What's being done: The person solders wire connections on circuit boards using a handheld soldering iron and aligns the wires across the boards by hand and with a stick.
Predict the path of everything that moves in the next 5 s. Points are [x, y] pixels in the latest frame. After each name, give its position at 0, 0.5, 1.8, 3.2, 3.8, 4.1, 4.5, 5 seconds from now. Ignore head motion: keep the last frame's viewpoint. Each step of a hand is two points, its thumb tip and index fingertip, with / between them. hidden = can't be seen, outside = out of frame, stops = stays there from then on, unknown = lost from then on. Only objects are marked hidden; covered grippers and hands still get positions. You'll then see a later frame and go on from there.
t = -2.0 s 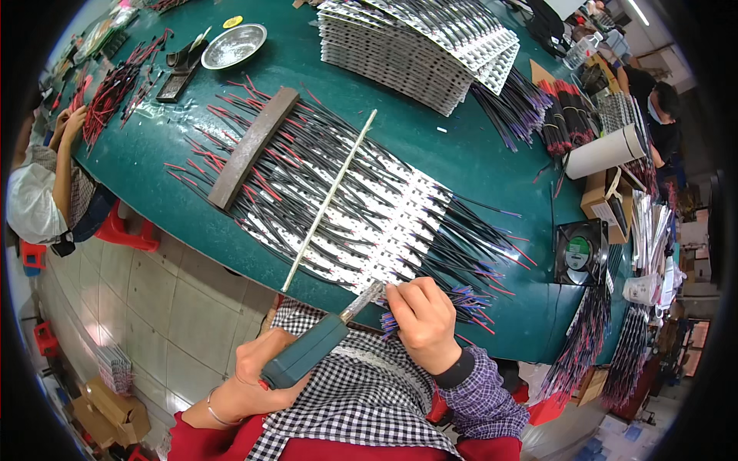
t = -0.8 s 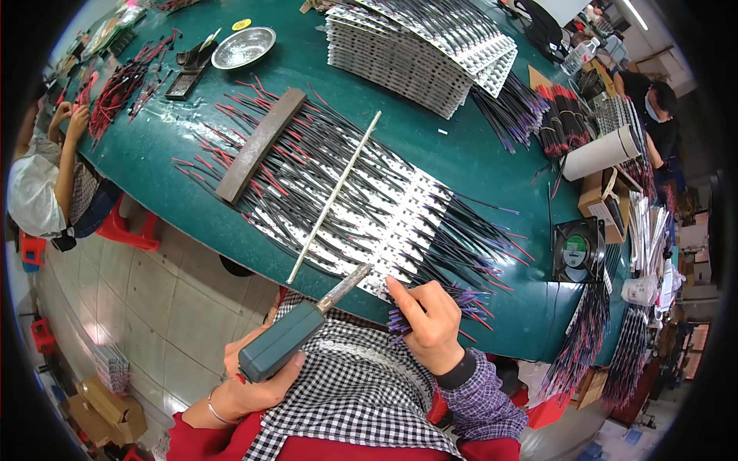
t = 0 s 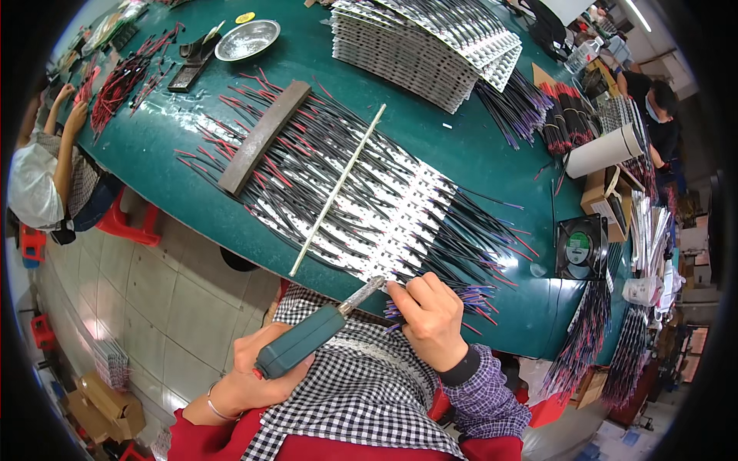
teal soldering iron gun: [323, 325] [326, 328] [321, 331] [180, 180] [181, 150] [184, 127] [189, 124] [203, 117]
small bunch of purple-tipped black wires: [397, 309] [396, 310] [393, 319] [571, 124] [495, 111] [489, 113] [494, 112] [506, 131]
left hand: [308, 361]/[304, 335] [309, 363]/[304, 346] [306, 362]/[301, 349] [194, 208]/[197, 198] [183, 176]/[188, 168] [183, 162]/[196, 153] [188, 150]/[204, 149] [199, 138]/[213, 140]
right hand: [401, 304]/[395, 286] [401, 305]/[393, 285] [398, 309]/[391, 288] [562, 105]/[565, 94] [483, 125]/[484, 116] [473, 119]/[474, 111] [478, 118]/[478, 111] [471, 132]/[488, 106]

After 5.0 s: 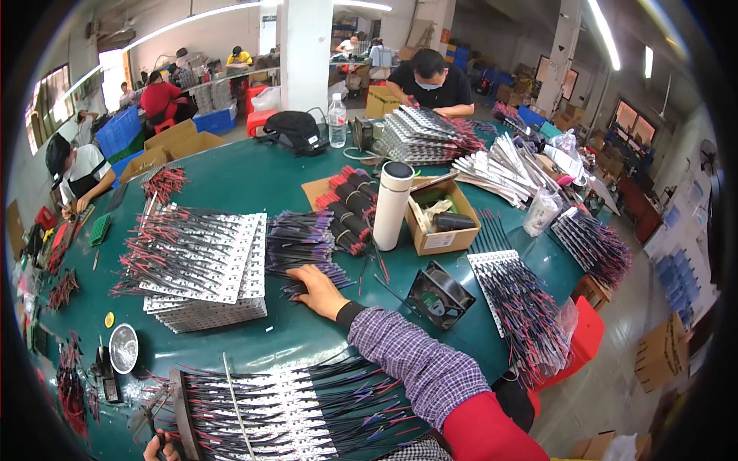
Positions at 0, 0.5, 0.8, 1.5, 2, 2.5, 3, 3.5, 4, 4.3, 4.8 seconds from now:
thin white stick: [236, 407] [236, 407] [236, 407] [236, 407] [248, 434] outside outside outside [286, 455] [282, 426] [302, 397]
left hand: [155, 438]/[163, 434] [162, 446]/[164, 439] [166, 437]/[173, 432] [218, 451]/[201, 444] outside outside outside outside outside outside/[281, 448] [312, 459]/[301, 439]
right hand: [292, 301]/[283, 274] [293, 285]/[288, 269] [318, 337]/[301, 319] [313, 428]/[287, 394] [310, 414]/[297, 372] [307, 409]/[293, 375] [306, 409]/[292, 376] unknown

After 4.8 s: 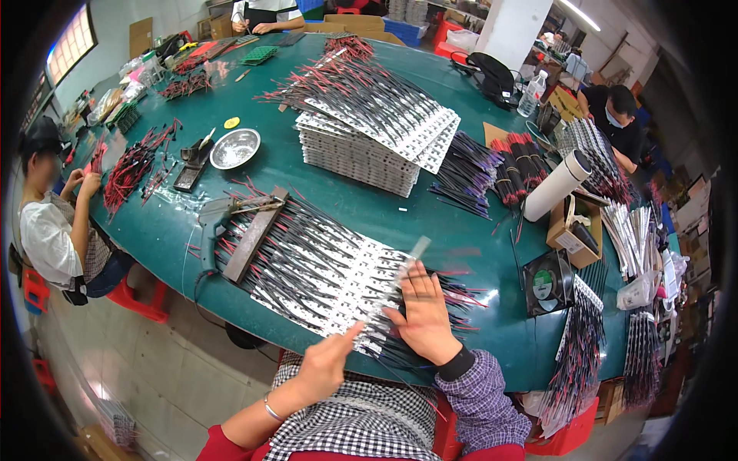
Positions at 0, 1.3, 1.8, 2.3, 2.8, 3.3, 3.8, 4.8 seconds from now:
thin white stick: [392, 286] [419, 313] [424, 357] [303, 356] [310, 252] [311, 266] stops
left hand: [345, 347]/[358, 322] [379, 380]/[391, 348] [359, 394]/[392, 369] [219, 366]/[238, 354] [257, 310]/[267, 288] [333, 319]/[346, 301] [337, 315]/[347, 313] [314, 285]/[314, 280]
right hand: [386, 309]/[403, 271] [384, 312]/[377, 301] [376, 321]/[373, 309] [378, 329]/[377, 317] [379, 319]/[376, 311] [374, 331]/[376, 334] [367, 333]/[370, 332] [356, 310]/[359, 306]

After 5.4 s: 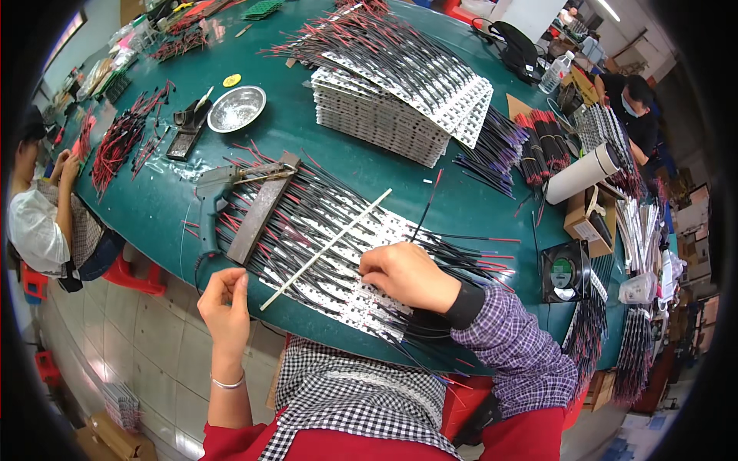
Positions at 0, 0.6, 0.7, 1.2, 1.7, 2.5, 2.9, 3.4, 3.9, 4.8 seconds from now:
teal soldering iron gun: [214, 186] [215, 185] [216, 184] [148, 264] [313, 362] [332, 352] [336, 350] [311, 376] [296, 389] [297, 382]
left hand: [243, 275]/[241, 272] [215, 223]/[194, 215] [216, 220]/[195, 216] [175, 296]/[160, 274] [308, 380]/[303, 365] [321, 367]/[317, 354] [321, 367]/[317, 356] [307, 377]/[303, 371] [295, 384]/[291, 379] [299, 383]/[290, 374]
right hand: [368, 281]/[369, 274] [364, 282]/[361, 277] [364, 282]/[360, 278] [362, 283]/[359, 280] [359, 284]/[354, 279] [357, 283]/[350, 277] [357, 287]/[350, 278] [358, 285]/[351, 276] [368, 287]/[362, 281] [402, 306]/[387, 302]

